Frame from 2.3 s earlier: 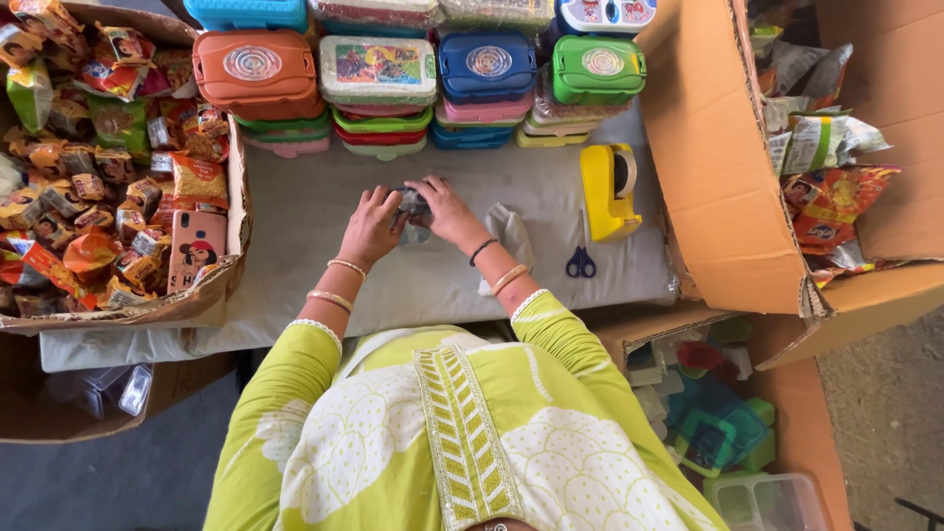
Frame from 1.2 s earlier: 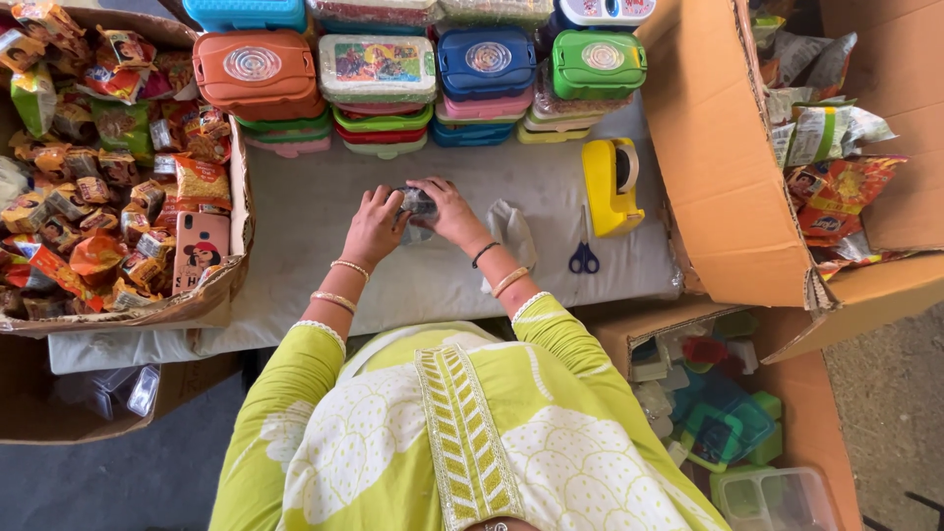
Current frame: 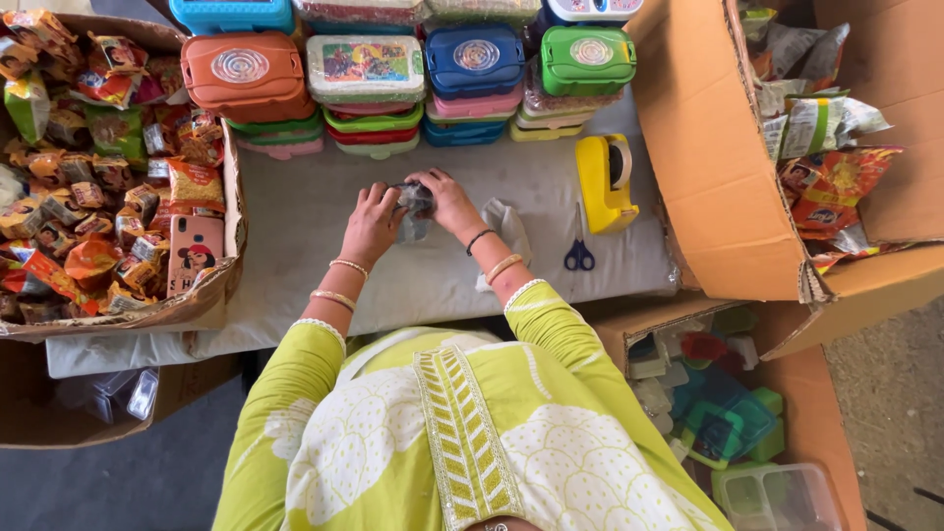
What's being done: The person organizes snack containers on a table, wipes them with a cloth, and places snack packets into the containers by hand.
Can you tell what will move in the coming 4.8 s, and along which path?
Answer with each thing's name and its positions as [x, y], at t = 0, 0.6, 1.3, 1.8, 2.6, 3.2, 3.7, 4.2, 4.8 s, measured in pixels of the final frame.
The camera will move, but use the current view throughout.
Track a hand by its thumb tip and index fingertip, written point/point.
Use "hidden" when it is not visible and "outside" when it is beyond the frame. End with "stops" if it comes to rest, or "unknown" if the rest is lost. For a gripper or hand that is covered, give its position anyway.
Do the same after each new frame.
bubble-wrapped blue lunch box: [415, 207] [445, 243] [467, 267] [471, 277] [462, 256] [377, 65] stops
left hand: [405, 211]/[399, 193] [453, 271]/[441, 242] [448, 251]/[436, 235] [446, 246]/[436, 259] [431, 256]/[426, 246] [329, 60]/[311, 66] [343, 62]/[316, 57] [359, 146]/[327, 135] [384, 350]/[381, 310]
right hand: [416, 218]/[408, 180] [459, 234]/[464, 223] [515, 239]/[490, 239] [510, 241]/[505, 258] [522, 224]/[487, 219] [494, 279]/[500, 258] [495, 283]/[501, 263] stops

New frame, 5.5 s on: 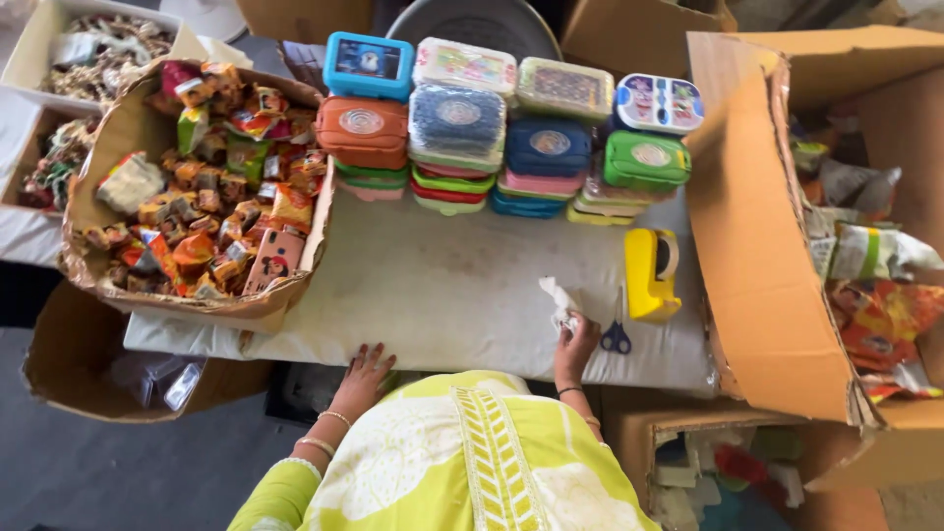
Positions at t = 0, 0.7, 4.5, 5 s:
translucent teal compartment container: [745, 512] hidden [718, 513] outside
left hand: [386, 388]/[395, 354] [383, 374]/[392, 357] [316, 327]/[320, 319] [367, 344]/[366, 337]
right hand: [559, 325]/[570, 311] [522, 347]/[528, 331] [670, 527]/outside outside

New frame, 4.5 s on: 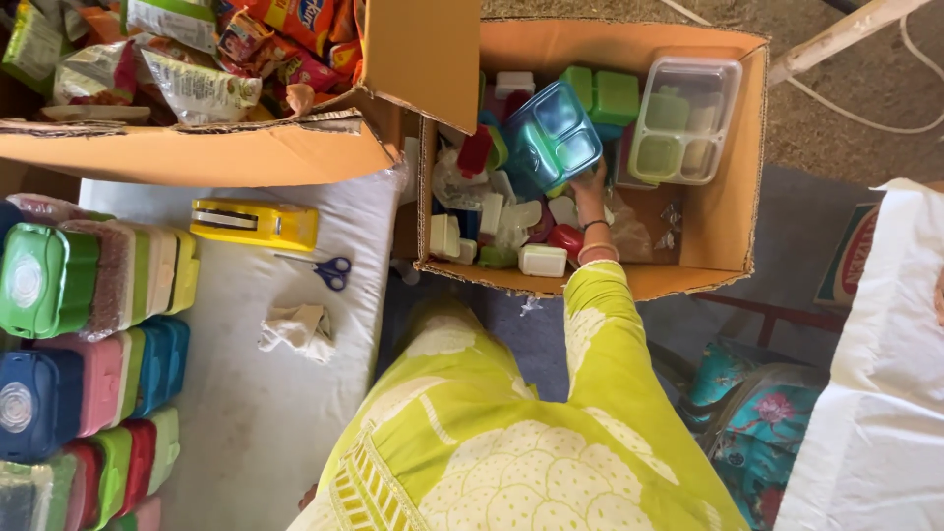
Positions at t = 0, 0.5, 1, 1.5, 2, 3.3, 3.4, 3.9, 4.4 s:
white wiping cloth: [298, 330] [298, 330] [298, 330] [259, 337] outside outside stops
lime green lunch box with picture lid: hidden [661, 211] [404, 225] [282, 457] [311, 424] outside outside [216, 520] [209, 510]
left hand: outside [364, 464]/[360, 461] [341, 407]/[332, 391] [275, 488]/[246, 472] [301, 446]/[271, 442] outside outside outside outside/[208, 517]
right hand: [567, 174]/[596, 148] [583, 203]/[609, 179] [448, 196]/[431, 192] [287, 348]/[247, 338] [245, 507]/[233, 506] outside/[130, 519] outside/[126, 514] [215, 511]/[190, 480] [231, 519]/[188, 486]

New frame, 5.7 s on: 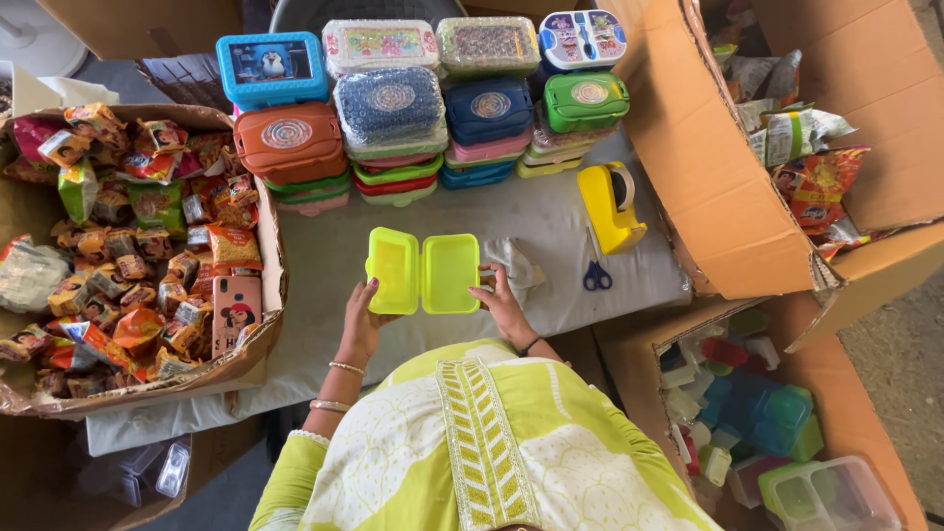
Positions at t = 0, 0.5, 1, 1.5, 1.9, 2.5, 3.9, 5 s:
white wiping cloth: [513, 265] [505, 261] [420, 272] [452, 269] [441, 323] [429, 302] [548, 240] [548, 240]
lime green lunch box with picture lid: [423, 273] [433, 288] [465, 290] [438, 299] [435, 297] [443, 274] [438, 279] [449, 284]
left hand: [372, 282]/[386, 272] [396, 296]/[396, 295] [419, 303]/[418, 294] [405, 299]/[400, 290] [391, 302]/[381, 291] [414, 305]/[403, 280] [401, 301]/[394, 262] [380, 392]/[370, 365]
right hand: [472, 289]/[480, 268] [512, 291]/[510, 266] [423, 307]/[420, 276] [452, 306]/[453, 274] [453, 341]/[444, 334] [416, 324]/[420, 295] [461, 312]/[455, 273] [485, 304]/[490, 300]

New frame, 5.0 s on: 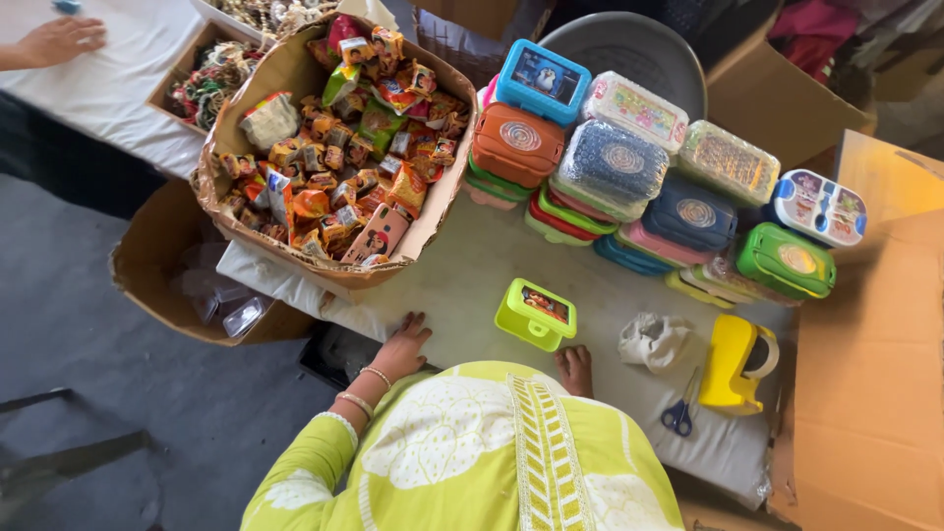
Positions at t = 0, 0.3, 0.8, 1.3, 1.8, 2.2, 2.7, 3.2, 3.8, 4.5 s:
white wiping cloth: [653, 342] [653, 342] [653, 342] [653, 342] [653, 342] [653, 342] [653, 342] [653, 342] [653, 342] [622, 314]
lime green lunch box with picture lid: [537, 314] [537, 314] [537, 314] [537, 314] [537, 314] [537, 314] [537, 314] [529, 292] [512, 281] [512, 287]
white and orange snack packet: [268, 119] [268, 119] [268, 119] [268, 119] [268, 119] [291, 113] [289, 125] [436, 289] [505, 298] [467, 283]
left hand: [423, 361]/[430, 333] [426, 367]/[431, 332] [435, 372]/[435, 332] [434, 298]/[432, 297] [289, 135]/[264, 109] [289, 136]/[268, 121] [286, 142]/[271, 133] [415, 297]/[418, 282] [477, 305]/[495, 298] [436, 264]/[442, 267]
right hand: [555, 353]/[561, 354] [548, 362]/[554, 359] [554, 365]/[559, 363] [549, 364]/[555, 361] [555, 345]/[564, 354] [561, 349]/[561, 350] [563, 344]/[569, 339] [554, 306]/[552, 281] [542, 281]/[543, 267] [624, 304]/[627, 306]

